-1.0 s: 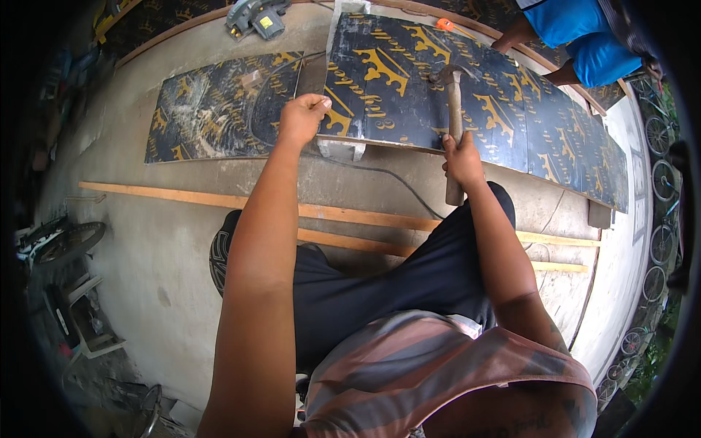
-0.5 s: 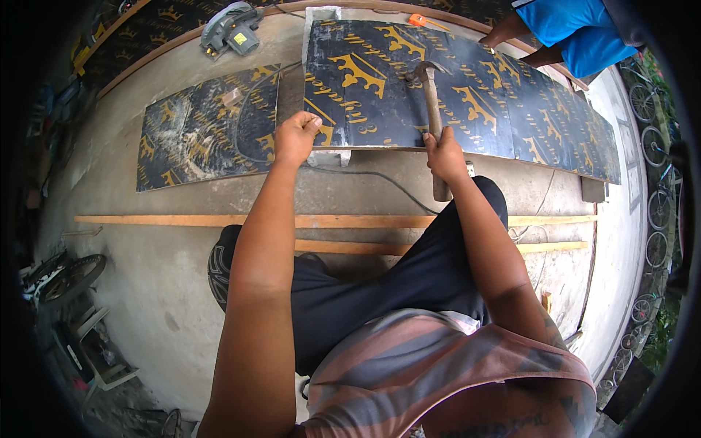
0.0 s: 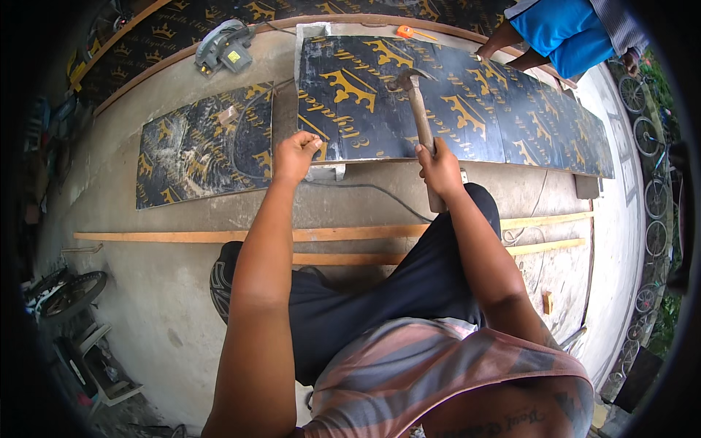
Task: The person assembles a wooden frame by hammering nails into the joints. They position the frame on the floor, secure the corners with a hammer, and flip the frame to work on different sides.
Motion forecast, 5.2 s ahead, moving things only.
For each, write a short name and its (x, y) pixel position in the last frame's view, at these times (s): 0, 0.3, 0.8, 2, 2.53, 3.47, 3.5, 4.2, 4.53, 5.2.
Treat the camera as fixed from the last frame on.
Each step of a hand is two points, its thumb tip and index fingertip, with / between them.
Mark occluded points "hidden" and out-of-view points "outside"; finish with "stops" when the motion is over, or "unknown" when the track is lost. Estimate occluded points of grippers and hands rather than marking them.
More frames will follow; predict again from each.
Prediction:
claw hammer with wooden handle: (422, 123) (360, 139) (359, 144) (360, 127) (347, 115) (401, 99) (397, 106) (361, 142) (353, 144) (409, 110)
left hand: (320, 140)/(317, 138) (318, 142)/(315, 141) (317, 140)/(314, 140) (304, 150)/(298, 141) (299, 150)/(301, 150) (316, 161)/(302, 148) (315, 163)/(300, 147) (307, 161)/(296, 157) (304, 157)/(301, 155) (301, 154)/(301, 153)
right hand: (417, 150)/(429, 151) (366, 177)/(375, 157) (368, 174)/(378, 154) (368, 173)/(381, 146) (356, 167)/(367, 141) (377, 152)/(393, 126) (378, 157)/(392, 132) (366, 183)/(379, 159) (367, 183)/(378, 163) (363, 172)/(379, 145)

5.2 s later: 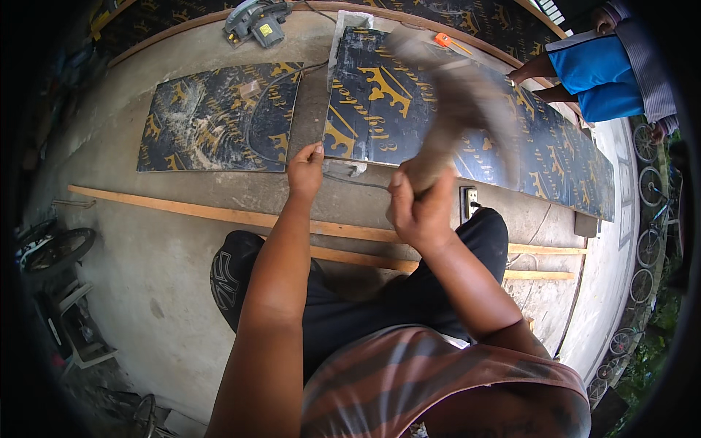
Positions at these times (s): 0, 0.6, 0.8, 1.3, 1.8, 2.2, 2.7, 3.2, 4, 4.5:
claw hammer with wooden handle: (444, 131) (372, 154) (375, 167) (368, 159) (394, 153) (393, 156) (403, 167) (417, 172) stops
left hand: (317, 149)/(316, 148) (311, 152)/(311, 151) (320, 149)/(320, 148) (306, 147)/(305, 146) (289, 151)/(287, 150) (343, 94)/(333, 95) (428, 86)/(425, 83) (354, 21)/(359, 20) (357, 36)/(354, 37) (356, 39)/(355, 37)
right hand: (387, 184)/(407, 160) (383, 195)/(397, 175) (385, 200)/(398, 185) (377, 195)/(389, 184) (386, 164)/(395, 166) (383, 167)/(395, 171) (391, 177)/(406, 182) (400, 186)/(413, 194) stops

